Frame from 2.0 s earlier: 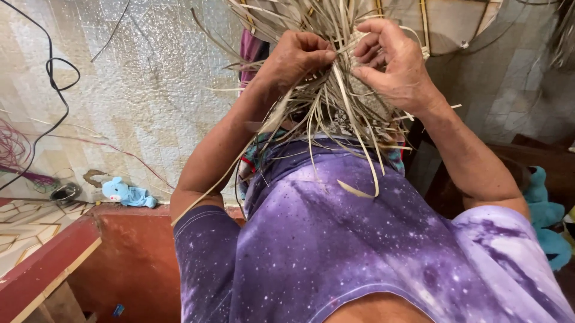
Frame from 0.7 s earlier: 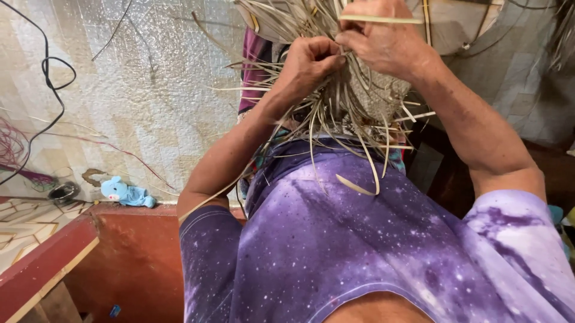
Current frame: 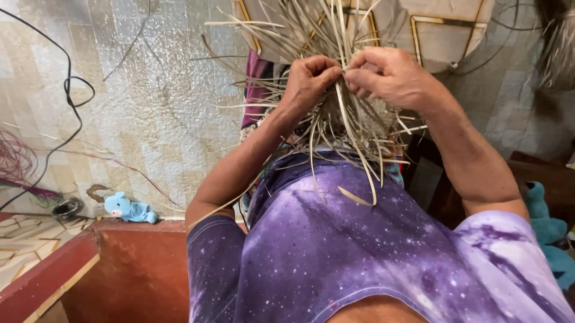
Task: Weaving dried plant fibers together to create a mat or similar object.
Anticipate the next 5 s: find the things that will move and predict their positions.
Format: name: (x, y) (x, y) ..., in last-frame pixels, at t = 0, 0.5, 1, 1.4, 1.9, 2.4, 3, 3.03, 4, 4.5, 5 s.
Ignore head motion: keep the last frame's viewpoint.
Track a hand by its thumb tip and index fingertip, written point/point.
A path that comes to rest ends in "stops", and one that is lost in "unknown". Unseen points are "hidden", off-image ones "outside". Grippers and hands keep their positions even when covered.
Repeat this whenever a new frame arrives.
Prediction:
left hand: (340, 69)/(341, 76) (346, 71)/(346, 78) (345, 69)/(345, 77) (344, 75)/(340, 81) (337, 73)/(336, 83) (340, 75)/(332, 85) (346, 71)/(336, 83) (346, 71)/(336, 83) (338, 69)/(333, 80) (345, 73)/(344, 72) (346, 72)/(341, 64)
right hand: (350, 71)/(347, 81) (359, 76)/(359, 70) (348, 69)/(341, 68) (337, 50)/(343, 58) (343, 56)/(341, 59) (333, 52)/(340, 58) (346, 78)/(347, 73) (343, 78)/(350, 75) (349, 93)/(356, 95) (357, 105)/(356, 106) (356, 70)/(345, 56)

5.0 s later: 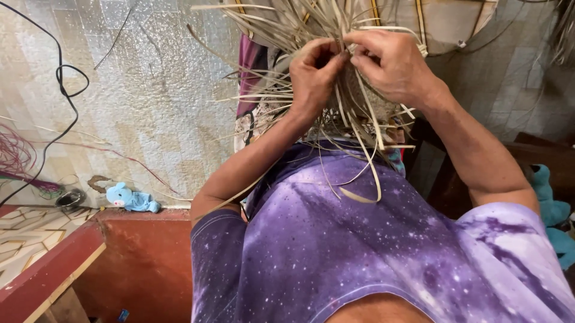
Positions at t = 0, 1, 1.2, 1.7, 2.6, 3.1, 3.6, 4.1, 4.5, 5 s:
partly woven straw piece with loose fiber ends: (356, 72) (347, 71) (345, 74) (345, 74) (344, 75) (345, 73) (347, 73) (350, 72) (347, 74) (350, 70)
left hand: (346, 56)/(341, 47) (342, 56)/(326, 66) (334, 64)/(327, 68) (333, 67)/(327, 72) (334, 58)/(338, 64) (336, 53)/(337, 59) (338, 62)/(331, 68) (336, 55)/(336, 65) (337, 52)/(332, 65) (343, 56)/(336, 65)
right hand: (356, 55)/(345, 39) (354, 65)/(356, 23) (352, 69)/(347, 37) (333, 51)/(333, 47) (332, 57)/(336, 59) (337, 54)/(336, 55) (325, 26)/(329, 20) (331, 37)/(337, 38) (348, 58)/(340, 61) (329, 35)/(331, 36)

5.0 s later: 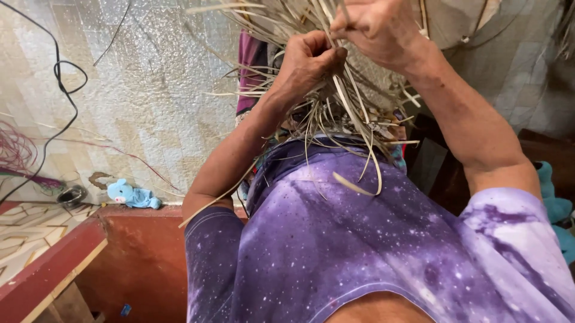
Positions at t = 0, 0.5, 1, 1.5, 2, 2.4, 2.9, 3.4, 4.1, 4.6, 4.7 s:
left hand: (347, 51)/(340, 60) (340, 50)/(338, 59) (339, 49)/(334, 61) (344, 50)/(340, 49) (347, 45)/(341, 44) (344, 48)/(338, 45) (346, 48)/(341, 44) (343, 51)/(327, 19) (343, 48)/(340, 45) (344, 46)/(338, 44) (343, 46)/(337, 36)
right hand: (332, 29)/(335, 31) (344, 28)/(340, 28) (340, 46)/(355, 46) (357, 83)/(356, 87) (361, 61)/(354, 62) (356, 48)/(342, 24) (356, 54)/(341, 35) (357, 57)/(341, 40) (353, 49)/(338, 33) stops

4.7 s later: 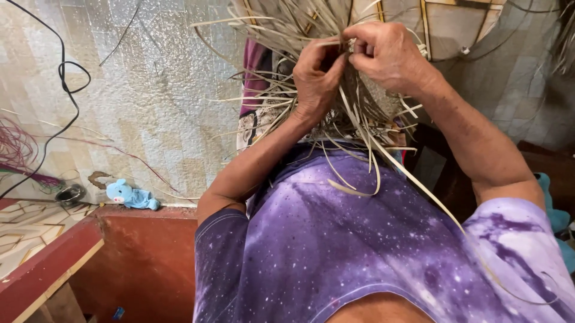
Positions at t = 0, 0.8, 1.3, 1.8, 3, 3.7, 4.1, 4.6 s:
left hand: (345, 53)/(341, 43) (338, 53)/(327, 65) (332, 69)/(329, 70) (332, 72)/(340, 75) (342, 52)/(335, 66) (337, 53)/(328, 68) (339, 51)/(339, 61) (338, 48)/(338, 63)
right hand: (359, 55)/(343, 43) (343, 73)/(351, 69) (347, 81)/(350, 77) (334, 52)/(338, 52) (357, 56)/(340, 54) (339, 28)/(341, 32) (336, 47)/(337, 40) (344, 64)/(346, 65)

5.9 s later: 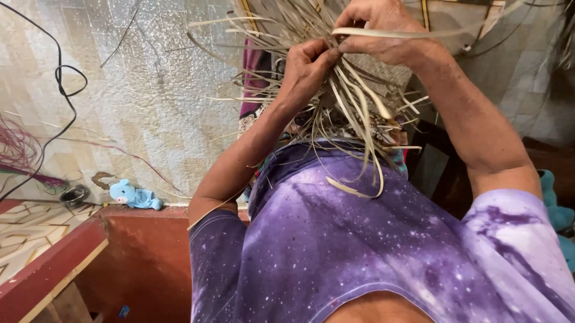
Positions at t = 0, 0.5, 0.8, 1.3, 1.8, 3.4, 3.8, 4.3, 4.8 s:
partly woven straw piece with loose fiber ends: (354, 68) (355, 68) (354, 70) (376, 22) (383, 58) (369, 20) (375, 30) stops
left hand: (341, 49)/(335, 65) (341, 49)/(331, 65) (346, 50)/(339, 67) (358, 19)/(334, 26) (356, 55)/(350, 67) (356, 38)/(343, 54) (368, 49)/(357, 50) (369, 44)/(358, 47) (366, 45)/(358, 42)
right hand: (339, 47)/(338, 36) (345, 37)/(347, 39) (355, 68)/(361, 73) (349, 94)/(351, 98) (398, 192)/(385, 184) outside/(384, 4) (370, 31)/(375, 36) (371, 34)/(366, 33) (358, 47)/(369, 36)

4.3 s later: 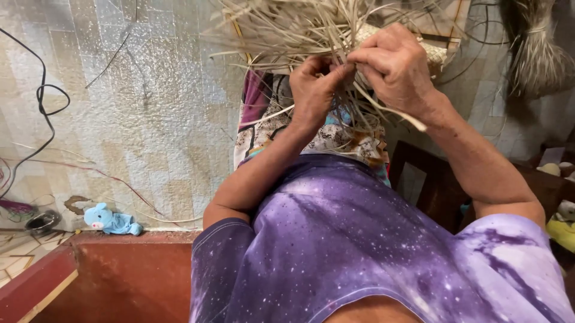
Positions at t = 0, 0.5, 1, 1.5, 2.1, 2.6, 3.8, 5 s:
left hand: (352, 66)/(342, 69) (349, 68)/(342, 65) (349, 57)/(343, 82) (347, 70)/(336, 80) (351, 64)/(348, 78) (348, 60)/(351, 54) (348, 70)/(348, 71) (352, 65)/(347, 77)
right hand: (354, 57)/(350, 56) (343, 68)/(352, 59) (365, 69)/(368, 53) (364, 75)/(371, 54) (360, 51)/(352, 63) (341, 55)/(346, 54) (332, 36)/(337, 48) (360, 72)/(354, 76)

